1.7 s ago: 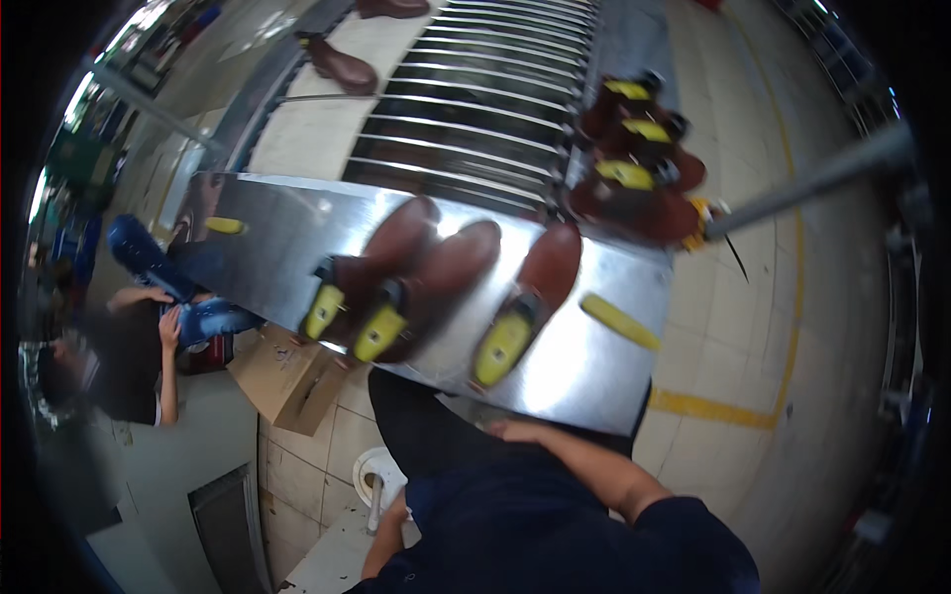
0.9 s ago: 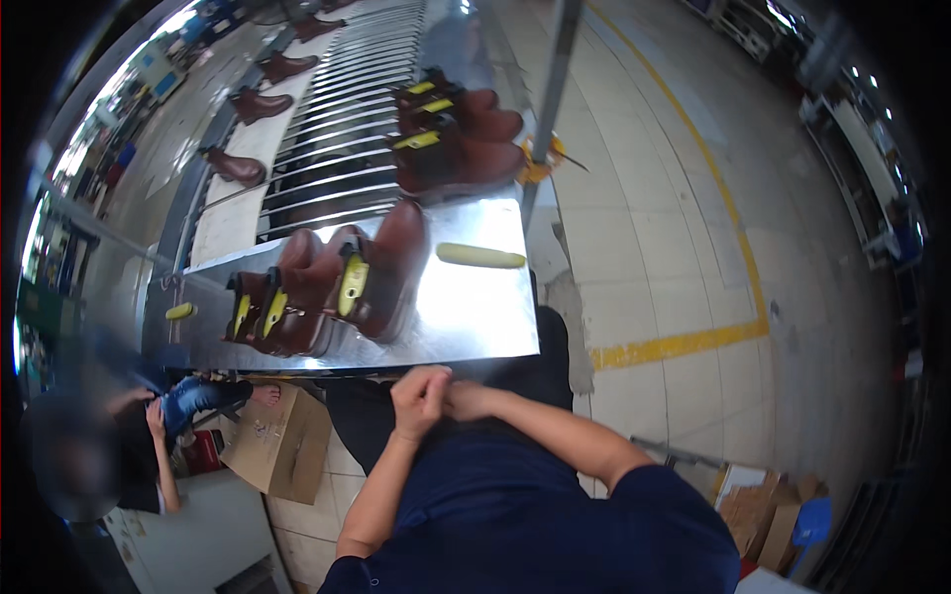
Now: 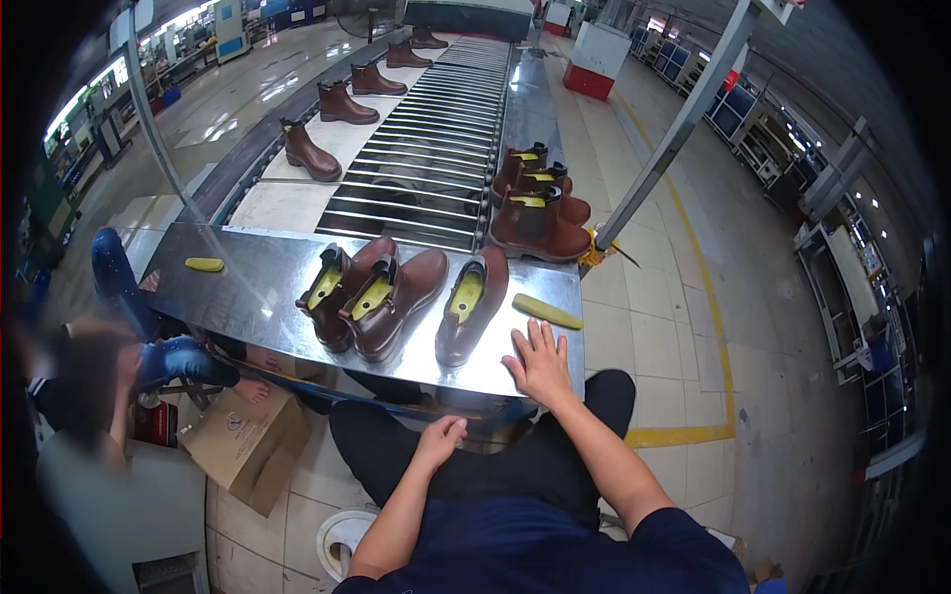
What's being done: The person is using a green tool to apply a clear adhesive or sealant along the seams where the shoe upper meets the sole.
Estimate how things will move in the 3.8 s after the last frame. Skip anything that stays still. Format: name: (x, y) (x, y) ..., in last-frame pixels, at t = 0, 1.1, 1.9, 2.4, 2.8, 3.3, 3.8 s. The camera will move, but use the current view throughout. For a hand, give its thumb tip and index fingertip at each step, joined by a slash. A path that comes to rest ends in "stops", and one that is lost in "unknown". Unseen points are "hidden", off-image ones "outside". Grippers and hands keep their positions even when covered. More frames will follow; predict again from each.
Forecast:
brown leather ankle boot: (473, 304) (473, 304) (473, 304) (473, 304) (473, 304) (473, 304) (505, 315)
left hand: (464, 421)/(467, 423) (482, 446)/(472, 441) (484, 437)/(477, 431) (479, 440)/(473, 435) (472, 440)/(467, 434) (449, 368)/(414, 330) (523, 372)/(474, 330)
right hand: (506, 362)/(518, 330) (500, 364)/(510, 342) (515, 355)/(520, 336) (517, 356)/(522, 335) (513, 362)/(518, 342) (513, 364)/(514, 347) (525, 324)/(537, 304)

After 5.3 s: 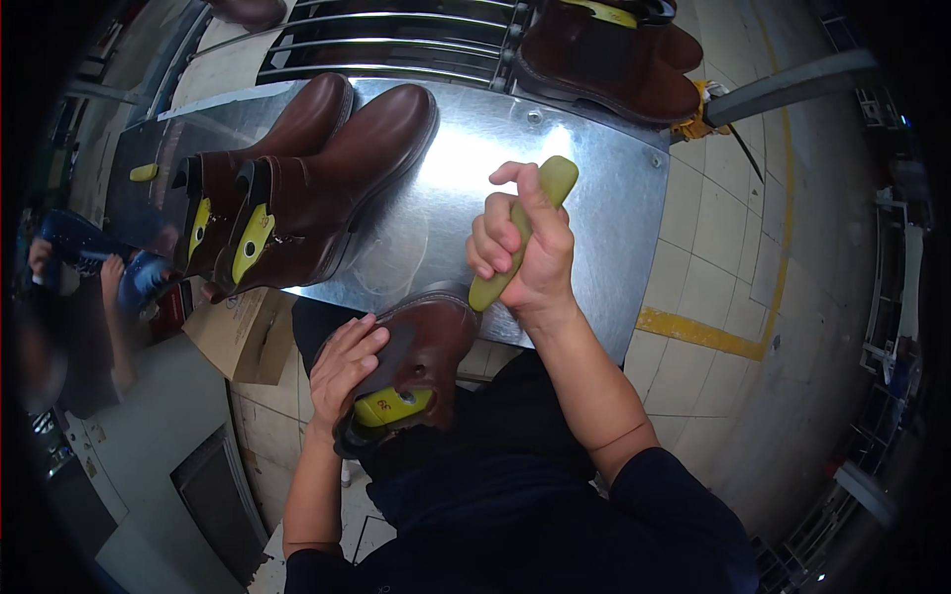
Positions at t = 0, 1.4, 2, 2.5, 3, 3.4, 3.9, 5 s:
green stick tool: (523, 233) (542, 253) (534, 243) (517, 201) (583, 178) (559, 157) (587, 220) (585, 186)
brown leather ankle boot: (409, 368) (385, 353) (423, 376) (396, 332) (453, 275) (456, 270) (457, 279) (454, 278)
left hand: (405, 399)/(373, 354) (399, 383)/(366, 325) (393, 385)/(388, 368) (416, 363)/(382, 325) (410, 268)/(441, 237) (426, 277)/(440, 236) (432, 271)/(449, 241) (444, 282)/(455, 243)
right hand: (534, 170)/(492, 183) (528, 199)/(508, 220) (507, 209)/(493, 223) (485, 163)/(477, 168) (574, 130)/(537, 127) (523, 111)/(514, 123) (570, 169)/(537, 194) (583, 129)/(554, 162)

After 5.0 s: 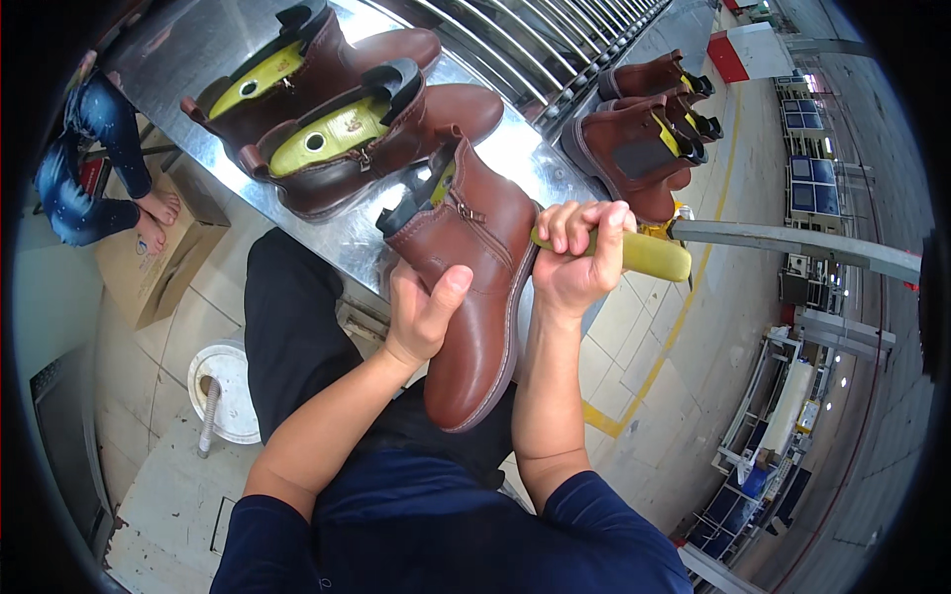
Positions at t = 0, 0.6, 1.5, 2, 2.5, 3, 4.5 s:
green stick tool: (615, 249) (616, 231) (511, 500) (598, 412) (587, 407) (629, 351) (616, 364)
brown leather ankle boot: (468, 275) (468, 278) (495, 283) (482, 271) (481, 273) (523, 302) (504, 311)
left hand: (461, 275)/(467, 244) (457, 264)/(466, 243) (518, 267)/(500, 228) (480, 263)/(471, 224) (480, 267)/(466, 229) (546, 316)/(537, 270) (442, 344)/(501, 315)
right hand: (628, 211)/(592, 220) (606, 190)/(588, 209) (458, 485)/(461, 471) (618, 393)/(622, 361) (602, 377)/(606, 352) (639, 321)/(646, 306) (633, 341)/(614, 322)

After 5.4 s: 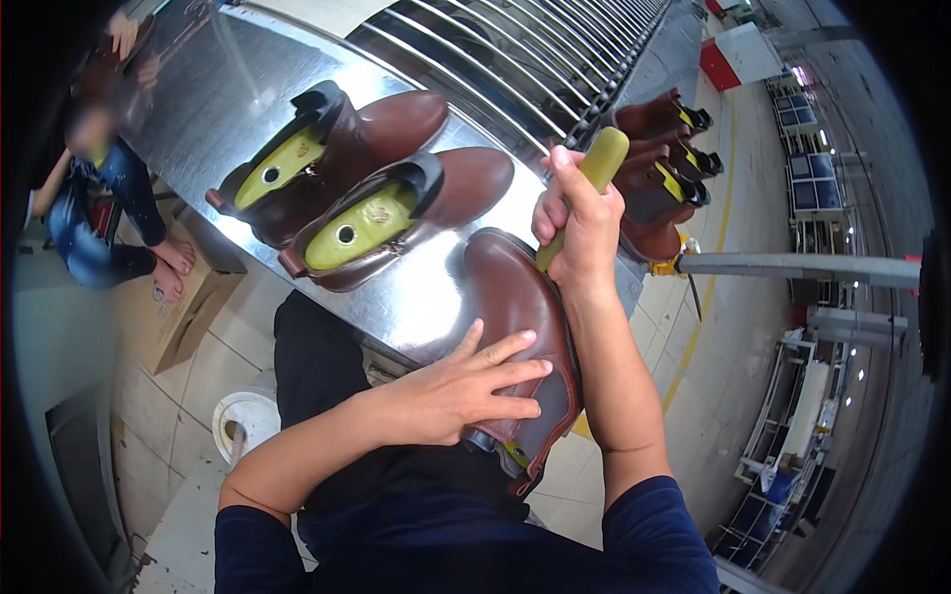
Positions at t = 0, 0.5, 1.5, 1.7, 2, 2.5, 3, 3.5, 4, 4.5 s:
green stick tool: (582, 196) (602, 186) (591, 215) (587, 219) (590, 223) (595, 254) stops
brown leather ankle boot: (520, 349) (549, 344) outside hidden hidden hidden hidden hidden hidden hidden
brown leather ankle boot: (398, 220) (398, 220) (398, 220) (398, 220) (398, 220) (398, 220) (398, 220) (507, 258) (512, 312) (413, 383)
left hand: (475, 419)/(530, 411) (524, 390)/(566, 337) outside/(224, 588) unknown
right hand: (564, 151)/(551, 163) (582, 161)/(578, 163) (593, 190)/(587, 184) (592, 192)/(584, 186) (592, 198)/(587, 191) (584, 234)/(583, 227) (582, 229)/(572, 226) stops

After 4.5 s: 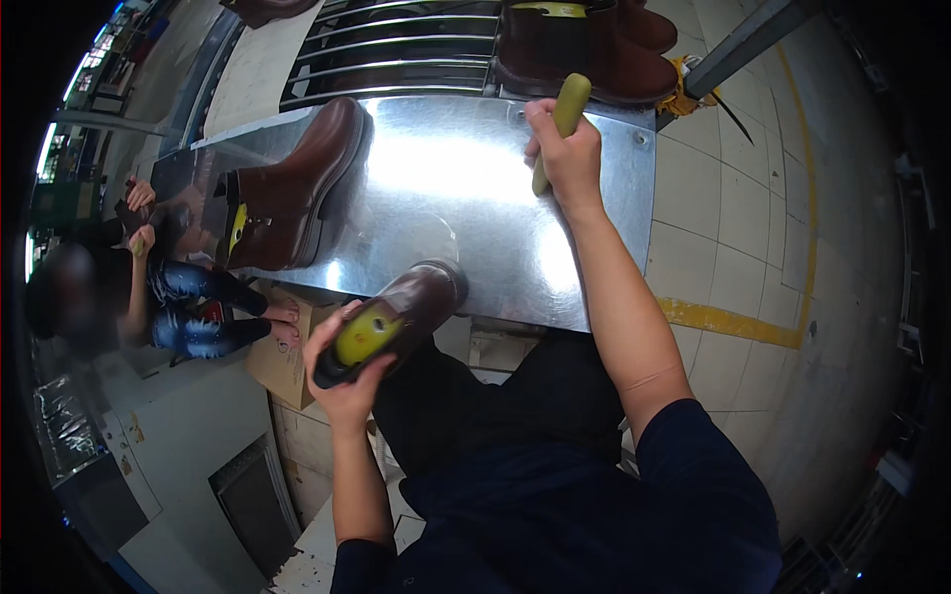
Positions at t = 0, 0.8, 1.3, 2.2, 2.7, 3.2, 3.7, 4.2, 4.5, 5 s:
green stick tool: (560, 134) (477, 210) (454, 201) (493, 212) (590, 206) (631, 234) (576, 185) (520, 178) (474, 178) (362, 156)
brown leather ankle boot: (389, 324) (401, 342) (393, 335) (402, 350) (443, 306) (466, 288) (457, 290) (444, 291) (436, 289) (441, 283)
left hand: (406, 368)/(344, 324) (381, 365)/(363, 343) (385, 364)/(355, 325) (343, 360)/(361, 333) (419, 332)/(413, 306) (446, 321)/(448, 286) (454, 332)/(462, 310) (463, 332)/(472, 311) (469, 341)/(478, 317) (475, 327)/(492, 312)
right hand: (528, 110)/(530, 114) (460, 176)/(442, 193) (427, 178)/(425, 202) (479, 203)/(467, 220) (574, 171)/(540, 164) (617, 203)/(588, 206) (535, 180)/(530, 192) (477, 187)/(488, 197) (436, 198)/(456, 203) (317, 146)/(340, 148)

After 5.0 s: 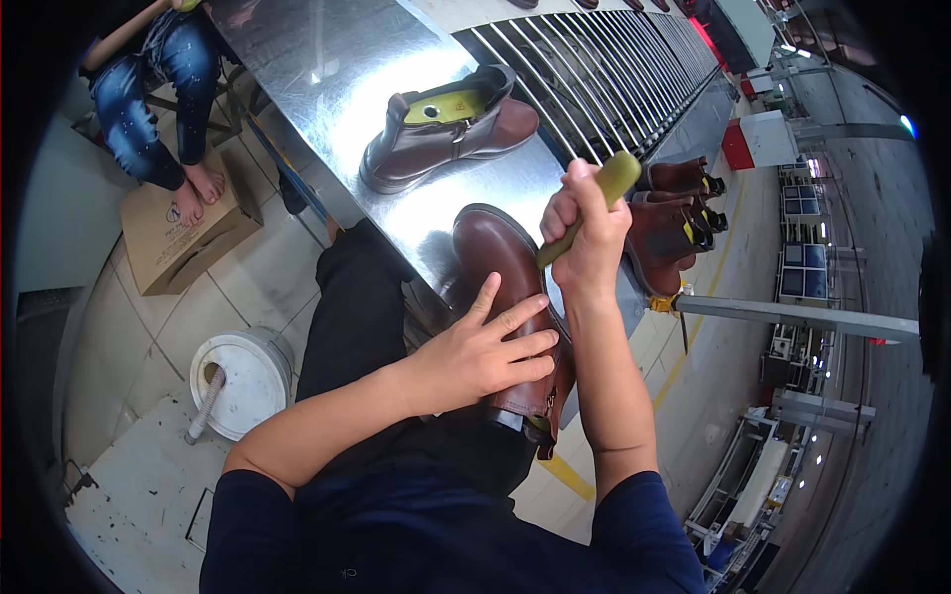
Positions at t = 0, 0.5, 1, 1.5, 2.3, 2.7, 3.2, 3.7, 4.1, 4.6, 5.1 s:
green stick tool: (590, 208) (711, 286) (648, 341) (638, 248) (633, 341) (618, 403) (573, 422) (603, 355) (617, 269) (603, 252) (607, 255)
brown leather ankle boot: (513, 319) (534, 298) (531, 278) (535, 285) (544, 284) (569, 312) (567, 317) (513, 324) (522, 346) hidden hidden
left hand: (506, 367)/(539, 366) (528, 327)/(562, 307) (535, 261)/(528, 235) (537, 281)/(524, 247) (545, 282)/(528, 248) (584, 317)/(571, 256) (624, 232)/(618, 222) (471, 334)/(463, 272) (496, 380)/(501, 324) unknown
right hand: (577, 165)/(569, 177) (749, 265)/(728, 256) (682, 344)/(663, 311) (668, 228)/(642, 218) (666, 326)/(631, 324) (644, 400)/(608, 391) (589, 404)/(569, 396) (613, 327)/(607, 321) (616, 241)/(614, 231) (606, 229)/(602, 218) (610, 228)/(606, 221)

